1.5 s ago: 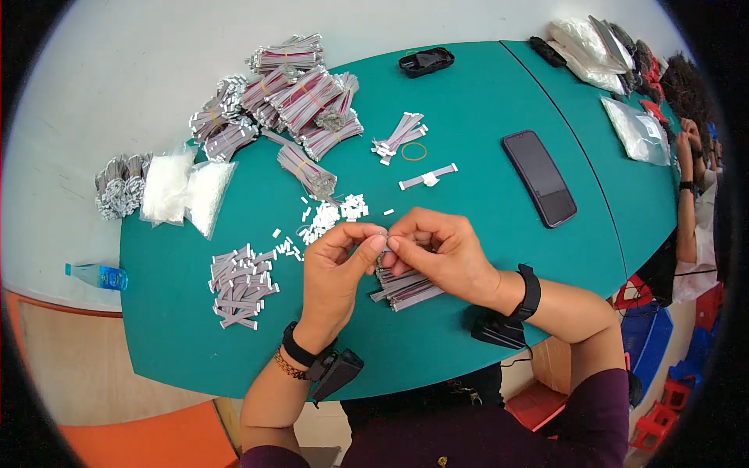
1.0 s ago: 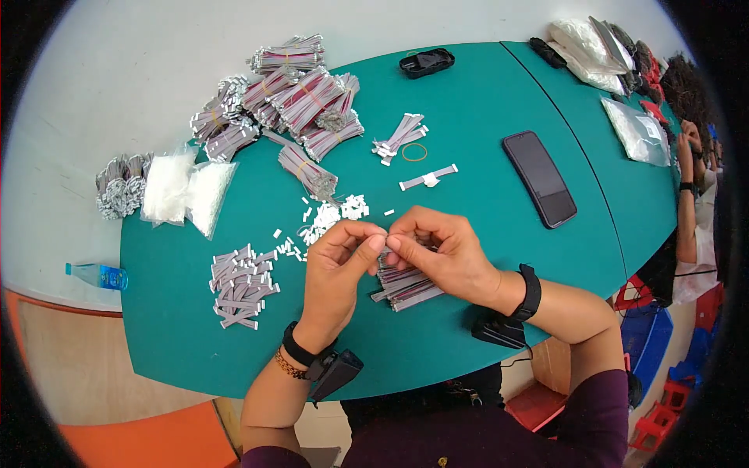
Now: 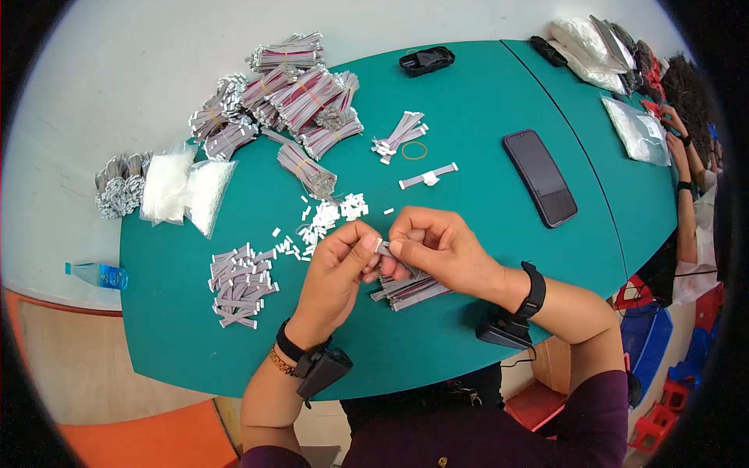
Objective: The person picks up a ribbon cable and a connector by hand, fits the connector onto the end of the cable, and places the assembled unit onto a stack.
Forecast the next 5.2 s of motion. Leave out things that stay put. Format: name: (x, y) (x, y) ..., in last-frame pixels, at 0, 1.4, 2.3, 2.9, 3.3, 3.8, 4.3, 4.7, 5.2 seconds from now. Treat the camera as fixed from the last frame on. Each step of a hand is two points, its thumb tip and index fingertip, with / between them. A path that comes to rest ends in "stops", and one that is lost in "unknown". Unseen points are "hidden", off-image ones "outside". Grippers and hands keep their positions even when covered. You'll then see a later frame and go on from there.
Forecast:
left hand: (372, 234)/(377, 254) (372, 238)/(377, 254) (371, 235)/(377, 255) (372, 237)/(379, 254) (375, 238)/(379, 255) (379, 241)/(378, 258) (378, 242)/(379, 259) (384, 245)/(382, 259) (385, 247)/(381, 259)
right hand: (394, 246)/(394, 253) (393, 249)/(395, 254) (393, 249)/(396, 256) (393, 249)/(398, 255) (394, 249)/(400, 256) (394, 250)/(400, 258) (395, 253)/(405, 259) stops

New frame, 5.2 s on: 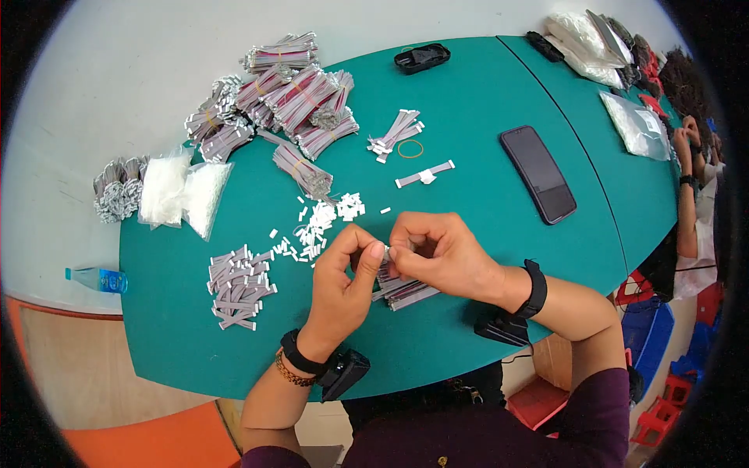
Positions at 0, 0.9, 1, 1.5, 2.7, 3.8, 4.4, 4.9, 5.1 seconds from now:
grey ribbon cable: (387, 255) (385, 252) (385, 252) (385, 253) hidden (387, 240) stops
left hand: (381, 247)/(378, 259) (374, 242)/(375, 257) (373, 240)/(376, 256) (372, 240)/(376, 255) (376, 243)/(375, 240) (376, 240)/(376, 229) (375, 241)/(377, 244) stops
right hand: (393, 256)/(402, 262) (389, 249)/(395, 257) (390, 249)/(395, 258) (390, 248)/(394, 256) (390, 246)/(391, 241) (391, 240)/(395, 239) (393, 244)/(397, 238) (394, 238)/(396, 234) (394, 238)/(396, 235)

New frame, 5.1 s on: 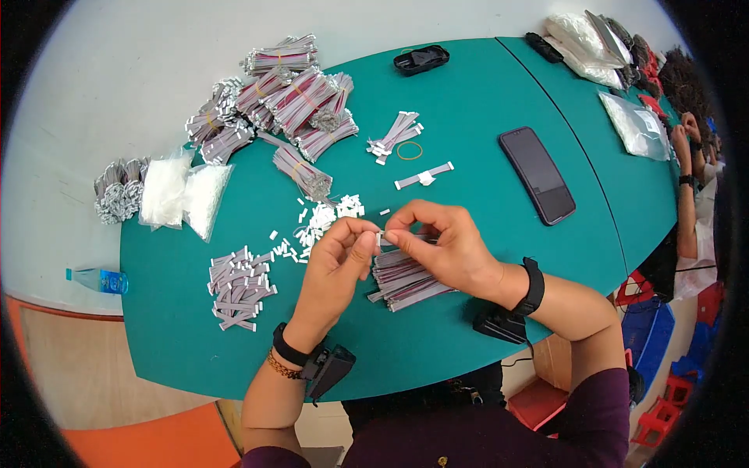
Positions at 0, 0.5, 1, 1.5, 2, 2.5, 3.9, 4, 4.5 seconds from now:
grey ribbon cable: (385, 240) (381, 246) (380, 248) (381, 249) (381, 250) (383, 253) stops
left hand: (374, 236)/(378, 239) (368, 237)/(375, 248) (368, 238)/(375, 251) (369, 240)/(376, 251) (370, 240)/(376, 252) (372, 242)/(375, 255) (381, 250)/(374, 254) stops
right hand: (393, 239)/(395, 236) (388, 247)/(392, 245) (388, 251)/(391, 248) (389, 250)/(393, 248) (389, 251)/(393, 250) (389, 251)/(395, 252) (395, 257)/(402, 256) stops

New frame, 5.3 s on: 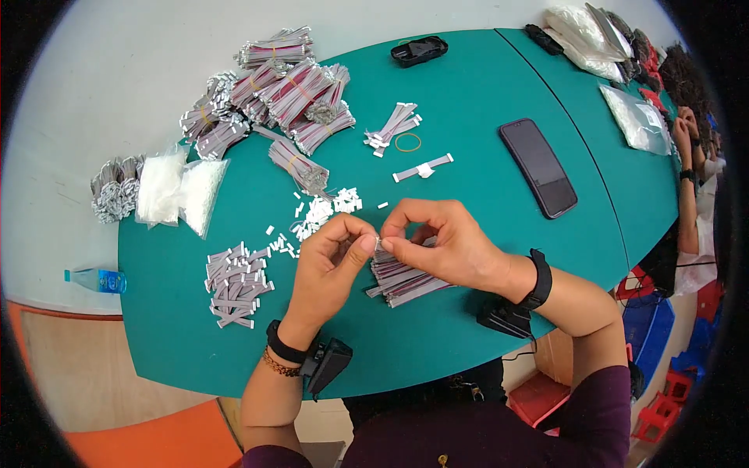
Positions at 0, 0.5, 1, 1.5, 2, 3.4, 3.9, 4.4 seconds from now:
grey ribbon cable: (382, 246) (385, 247) (382, 247) (380, 246) (381, 245) (382, 249) (371, 241) (368, 235)
left hand: (374, 239)/(373, 244) (379, 243)/(375, 246) (375, 241)/(371, 246) (374, 239)/(370, 244) (374, 239)/(371, 245) (376, 241)/(373, 252) (361, 230)/(360, 244) (353, 221)/(352, 232)

